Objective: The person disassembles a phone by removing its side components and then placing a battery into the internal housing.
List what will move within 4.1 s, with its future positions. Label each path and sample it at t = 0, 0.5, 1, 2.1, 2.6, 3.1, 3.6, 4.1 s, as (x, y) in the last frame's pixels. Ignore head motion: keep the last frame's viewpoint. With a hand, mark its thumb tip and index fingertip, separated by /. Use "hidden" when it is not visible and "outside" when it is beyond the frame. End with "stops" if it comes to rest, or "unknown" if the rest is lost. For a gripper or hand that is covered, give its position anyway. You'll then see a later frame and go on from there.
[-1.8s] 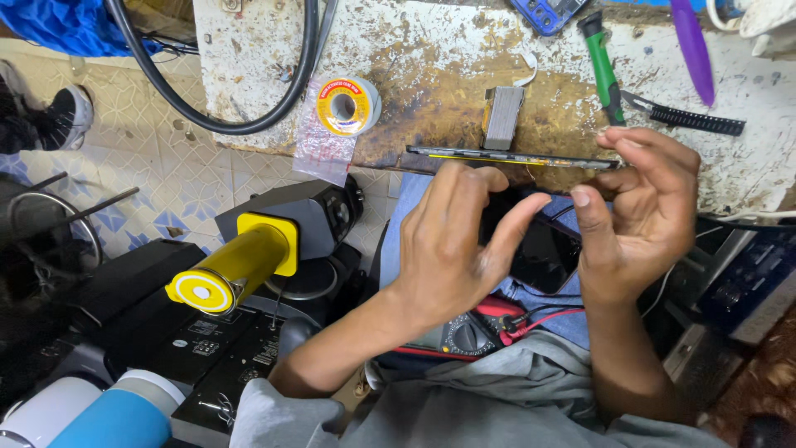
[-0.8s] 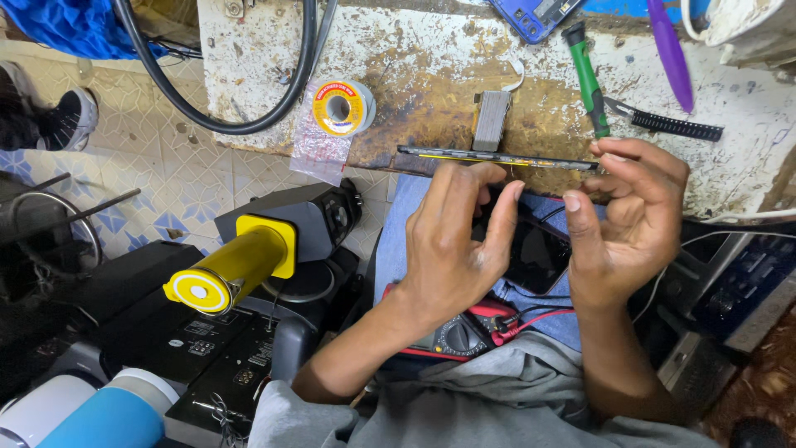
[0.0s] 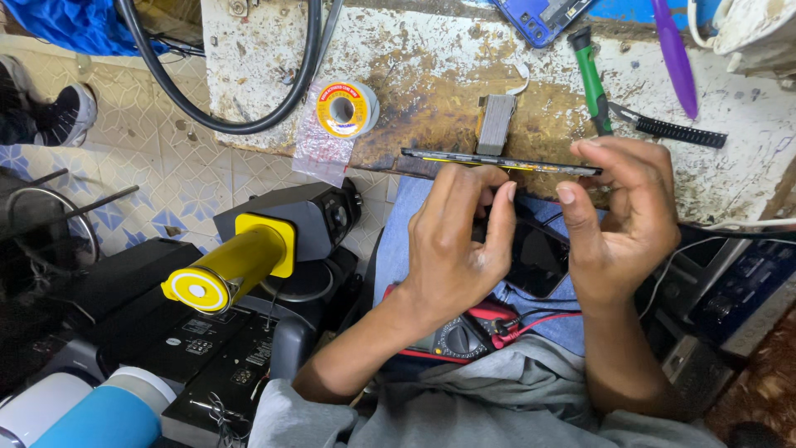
black Infinix smartphone: (501, 162) (501, 162) (495, 165) (477, 171) stops
left hand: (505, 186)/(502, 189) (508, 186)/(502, 184) (504, 189)/(496, 194) (486, 211)/(486, 214) (481, 210)/(484, 222) (479, 214)/(482, 226) stops
right hand: (572, 180)/(583, 152) (569, 181)/(581, 152) (561, 175)/(568, 166) (533, 204)/(545, 190) (530, 204)/(539, 190) stops

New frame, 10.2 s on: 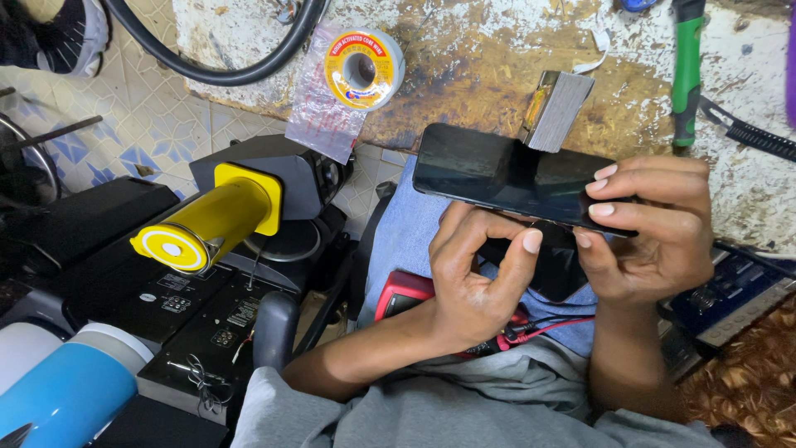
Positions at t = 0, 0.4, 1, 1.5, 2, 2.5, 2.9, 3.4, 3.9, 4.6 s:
black Infinix smartphone: (526, 179) (526, 179) (526, 180) (527, 180) (527, 179) (527, 179) (527, 180) (529, 177) (540, 178) (547, 190)
left hand: (528, 234)/(524, 241) (529, 233)/(524, 242) (528, 232)/(524, 242) (530, 231)/(526, 239) (530, 231)/(525, 241) (530, 231)/(525, 240) (530, 231)/(526, 241) (536, 225)/(531, 236) (543, 220)/(542, 228) (543, 228)/(537, 243)
right hand: (595, 233)/(604, 211) (595, 233)/(604, 211) (594, 233)/(605, 211) (594, 233)/(605, 210) (592, 233)/(603, 211) (593, 234)/(604, 211) (594, 231)/(604, 211) (602, 225)/(626, 207) (623, 225)/(653, 194) (639, 274)/(707, 250)

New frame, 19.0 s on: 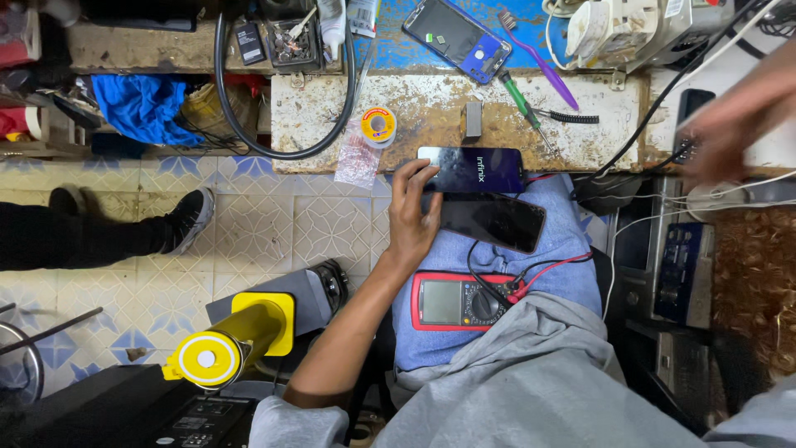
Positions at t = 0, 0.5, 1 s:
black Infinix smartphone: (470, 169) (471, 170) (497, 161)
left hand: (435, 190)/(436, 169) (437, 190)/(437, 166) (459, 199)/(452, 174)

